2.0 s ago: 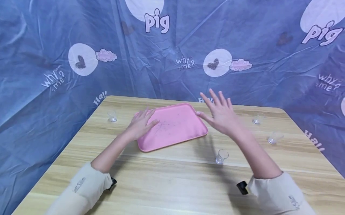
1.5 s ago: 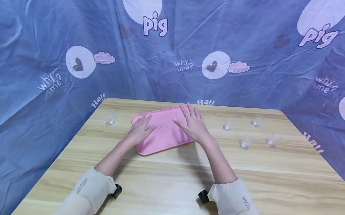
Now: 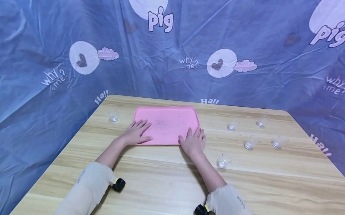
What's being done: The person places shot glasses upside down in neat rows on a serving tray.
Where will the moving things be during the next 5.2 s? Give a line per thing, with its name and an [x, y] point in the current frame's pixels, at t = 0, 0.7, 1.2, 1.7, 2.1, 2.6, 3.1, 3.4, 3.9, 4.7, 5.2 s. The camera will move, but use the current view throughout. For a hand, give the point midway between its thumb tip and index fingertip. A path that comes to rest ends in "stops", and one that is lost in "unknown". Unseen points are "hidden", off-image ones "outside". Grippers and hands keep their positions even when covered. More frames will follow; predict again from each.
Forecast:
pink serving tray: [165, 125] [163, 126] [161, 128] [160, 129] stops
left hand: [153, 131] [151, 130] [148, 131] [148, 133] [147, 135] unknown
right hand: [189, 132] [192, 129] [190, 134] [190, 135] [189, 136] [194, 133] [200, 131] stops

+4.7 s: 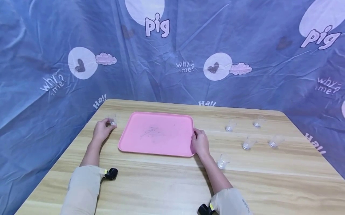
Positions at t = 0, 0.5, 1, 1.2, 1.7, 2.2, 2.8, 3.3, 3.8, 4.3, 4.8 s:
clear shot glass: [112, 120] [115, 119] [122, 116] [124, 116] [127, 113] [128, 113] [132, 121] [131, 124] stops
left hand: [116, 123] [118, 121] [124, 118] [125, 117] [124, 115] [126, 114] [132, 115] [133, 117] [133, 119] [131, 116] [127, 122]

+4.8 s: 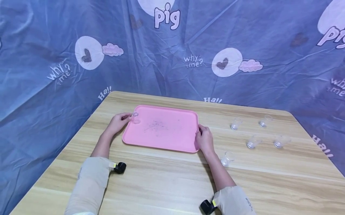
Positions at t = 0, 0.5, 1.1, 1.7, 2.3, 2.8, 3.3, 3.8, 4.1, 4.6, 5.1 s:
clear shot glass: [227, 159] [227, 159] [227, 159] [227, 159] [227, 159] [228, 160] [229, 160] [228, 160] [226, 154] [217, 144] [203, 136]
right hand: [202, 129] [204, 122] [218, 117] [232, 144] [234, 160] [230, 164] [227, 165] [229, 165] [228, 160] [220, 149] [206, 142]

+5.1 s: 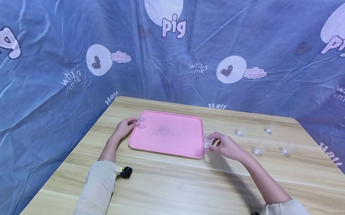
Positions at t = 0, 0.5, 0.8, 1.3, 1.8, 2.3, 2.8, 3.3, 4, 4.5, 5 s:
clear shot glass: [209, 141] [196, 133] [188, 129] [176, 124] [167, 122] [160, 123] [156, 123] [156, 120] [151, 121] stops
right hand: [212, 147] [199, 138] [190, 134] [178, 129] [169, 126] [164, 124] [164, 122] [162, 118] [151, 118] [150, 119] [159, 113]

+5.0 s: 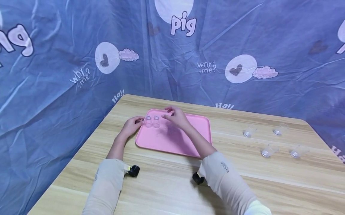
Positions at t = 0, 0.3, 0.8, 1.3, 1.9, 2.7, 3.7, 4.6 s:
clear shot glass: [249, 131] [249, 131] [249, 131] [249, 131] [249, 131] [249, 131] [246, 131] [231, 123]
right hand: [167, 112] [186, 110] [226, 110] [255, 118] [259, 126] [255, 133] [250, 133] [233, 126]

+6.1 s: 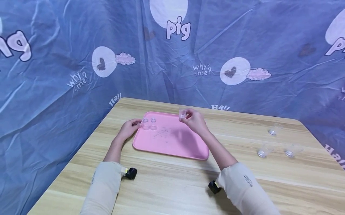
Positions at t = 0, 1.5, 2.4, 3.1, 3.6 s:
clear shot glass: [183, 115] [168, 123] [166, 123] [162, 124] [161, 124]
right hand: [185, 117] [173, 122] [166, 119] [164, 120] [163, 119]

